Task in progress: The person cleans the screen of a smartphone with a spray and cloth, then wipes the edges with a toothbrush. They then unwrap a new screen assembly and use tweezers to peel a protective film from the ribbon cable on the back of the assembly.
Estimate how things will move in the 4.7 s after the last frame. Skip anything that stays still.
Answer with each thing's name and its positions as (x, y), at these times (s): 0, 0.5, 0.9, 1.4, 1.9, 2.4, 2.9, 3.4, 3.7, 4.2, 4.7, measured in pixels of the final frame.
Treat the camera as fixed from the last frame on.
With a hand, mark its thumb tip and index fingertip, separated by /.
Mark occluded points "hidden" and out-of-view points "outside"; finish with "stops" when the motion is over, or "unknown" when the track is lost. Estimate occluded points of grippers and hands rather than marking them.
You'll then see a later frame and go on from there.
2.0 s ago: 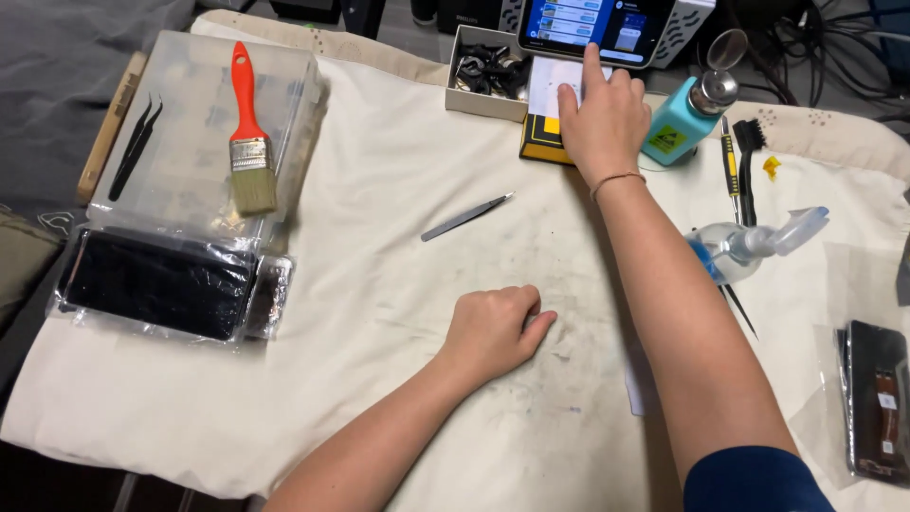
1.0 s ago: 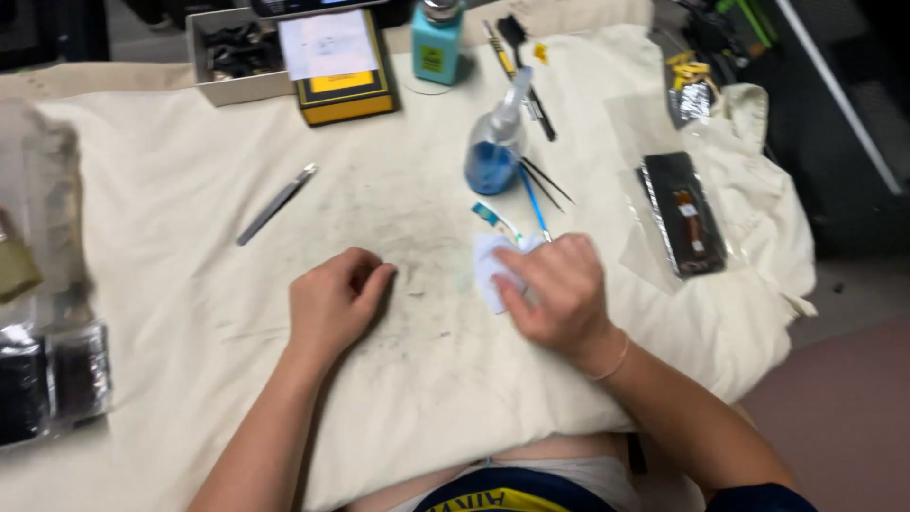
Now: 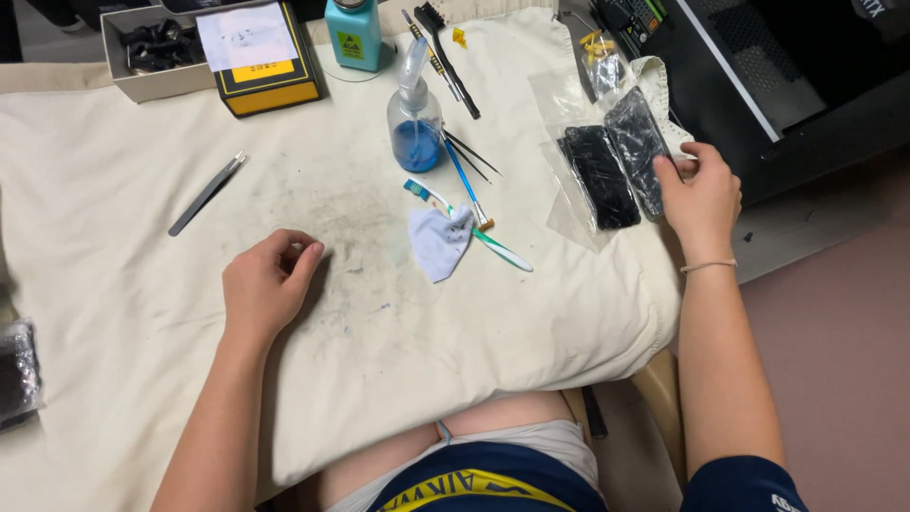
phone screen assembly with orange ribbon cable: (638, 148) (633, 131) (296, 221) (319, 232) (221, 180) (219, 177) (261, 202) (342, 230) (387, 194) (356, 192) (340, 194)
clear plastic sleeve: (626, 125) (650, 97) (284, 189) (319, 249) (250, 213) (232, 199) (259, 243) (289, 282) (233, 272) (87, 208) (44, 188)
left hand: (318, 249)/(310, 249) (305, 253)/(296, 241) (245, 230)/(221, 196) (289, 267)/(286, 268) (219, 205)/(222, 207) (207, 204)/(215, 197) (236, 222)/(240, 216) (261, 286)/(272, 261) (203, 278)/(213, 248) (58, 235)/(43, 238) (56, 216)/outside
right hand: (661, 162)/(682, 149) (610, 187)/(642, 168) (326, 232)/(322, 217) (331, 244)/(327, 235) (323, 185)/(314, 154) (208, 30)/outside (136, 94)/(165, 91) (389, 185)/(386, 167) (440, 172)/(438, 162) (413, 192)/(415, 175) (386, 216)/(388, 180)

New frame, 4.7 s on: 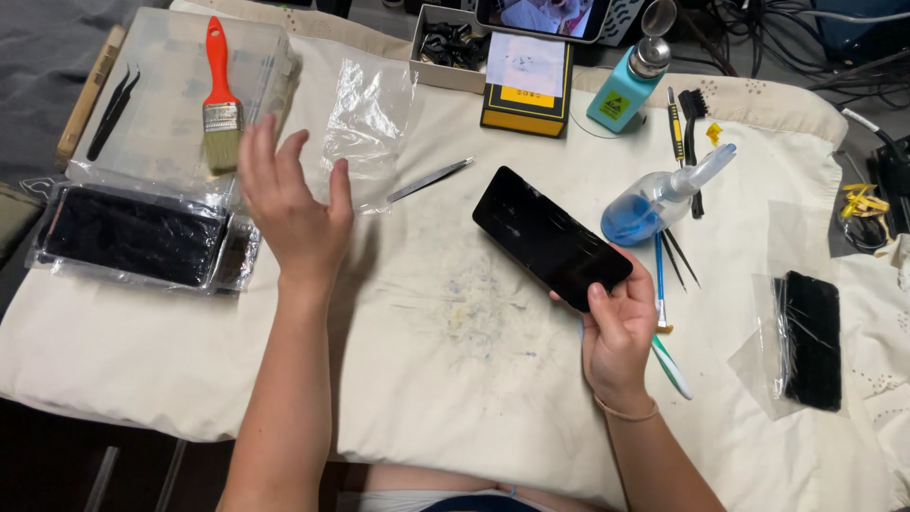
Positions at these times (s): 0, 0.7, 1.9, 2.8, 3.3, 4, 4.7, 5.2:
phone screen assembly with orange ribbon cable: (552, 238) (515, 241) (524, 309) (516, 268) stops
straight grey tweezers: (429, 179) (429, 179) (429, 179) (436, 182) (431, 204) (414, 356) (395, 343) (388, 350)
black tweezers: (678, 257) (678, 257) (678, 257) (678, 257) (678, 257) (681, 262) (689, 265) (783, 336)
left hand: (339, 159)/(303, 136) (494, 258)/(516, 261) (485, 306)/(523, 257) (418, 209)/(420, 193) (410, 215)/(422, 205) (404, 372)/(397, 369) (392, 376)/(384, 362) (382, 382)/(387, 356)
right hand: (594, 283)/(611, 250) (492, 325)/(492, 296) (574, 299)/(571, 269) (521, 321)/(549, 261) (611, 265)/(615, 259) (679, 285)/(692, 278) (696, 291)/(705, 284) (853, 347)/(849, 341)

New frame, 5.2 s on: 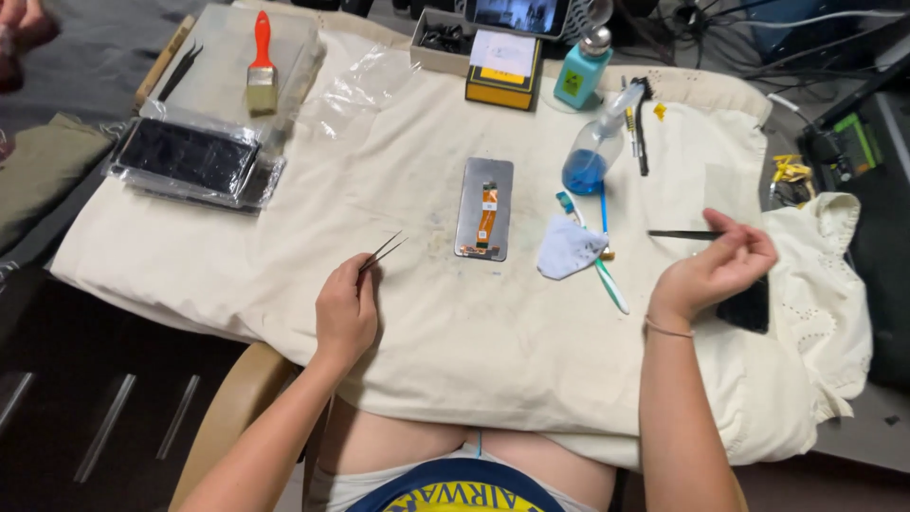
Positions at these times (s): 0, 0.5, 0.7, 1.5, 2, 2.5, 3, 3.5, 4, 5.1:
straight grey tweezers: (374, 257) (434, 183) (453, 172) (454, 179) (455, 178) (456, 177) (458, 179) (458, 178) (463, 187) (462, 186)
black tweezers: (688, 235) (537, 192) (541, 201) (531, 203) (522, 201) (522, 204) (534, 208) (529, 207) (532, 207) (565, 210)
left hand: (366, 280)/(373, 263) (431, 198)/(439, 197) (451, 187)/(455, 191) (450, 196)/(455, 202) (451, 195)/(455, 201) (451, 194)/(454, 202) (453, 197)/(454, 202) (452, 197)/(455, 202) (459, 204)/(456, 207) (459, 202)/(449, 206)
right hand: (740, 238)/(740, 237) (535, 201)/(538, 171) (540, 210)/(542, 183) (526, 210)/(521, 197) (529, 210)/(525, 204) (530, 215)/(525, 206) (523, 215)/(518, 206) (521, 208)/(516, 207) (520, 208)/(514, 207) (539, 195)/(526, 190)

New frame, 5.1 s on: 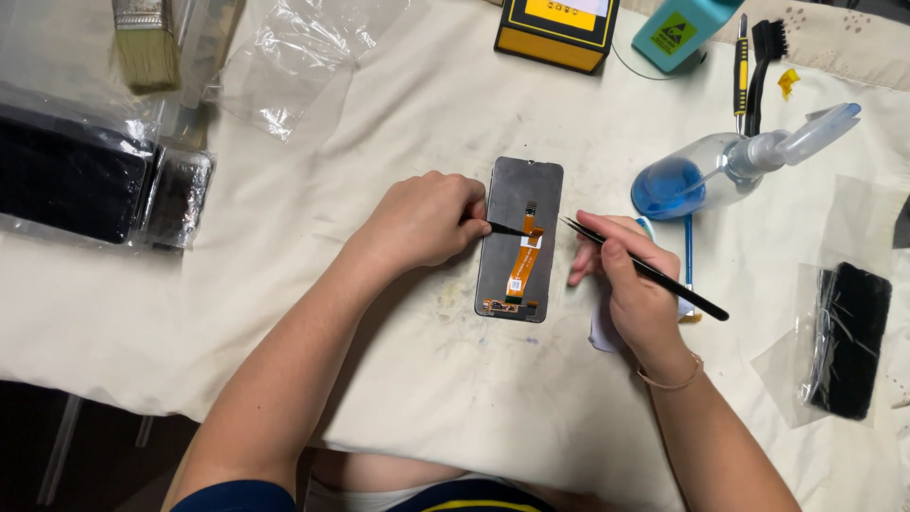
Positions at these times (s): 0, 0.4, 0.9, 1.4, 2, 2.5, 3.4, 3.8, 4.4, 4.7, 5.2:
black tweezers: (647, 269) (625, 261) (616, 263) (612, 265) (615, 263) (614, 265) (624, 264) stops
right hand: (607, 237)/(583, 217) (567, 253)/(580, 240) (554, 250)/(565, 246) (551, 250)/(560, 250) (556, 251)/(564, 247) (554, 252)/(562, 250) (562, 250)/(568, 252) stops

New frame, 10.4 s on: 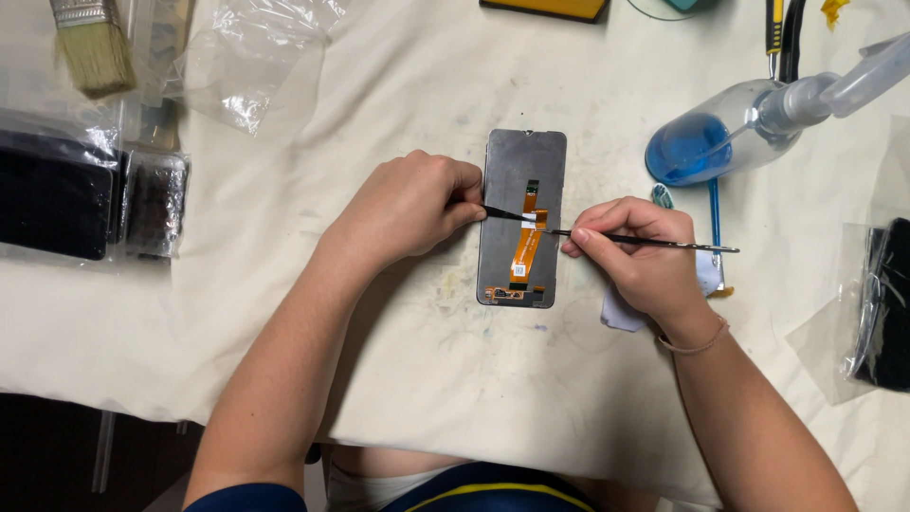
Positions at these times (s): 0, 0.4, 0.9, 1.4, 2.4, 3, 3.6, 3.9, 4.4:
black tweezers: (644, 242) (663, 238) (651, 253) (641, 228) (641, 235) (640, 237) (639, 239) stops
right hand: (574, 232)/(582, 235) (597, 215)/(606, 223) (575, 235)/(590, 240) (581, 205)/(592, 205) (570, 215)/(583, 220) (568, 218)/(583, 223) (568, 221)/(580, 222) (566, 226)/(579, 231) (565, 227)/(571, 233)

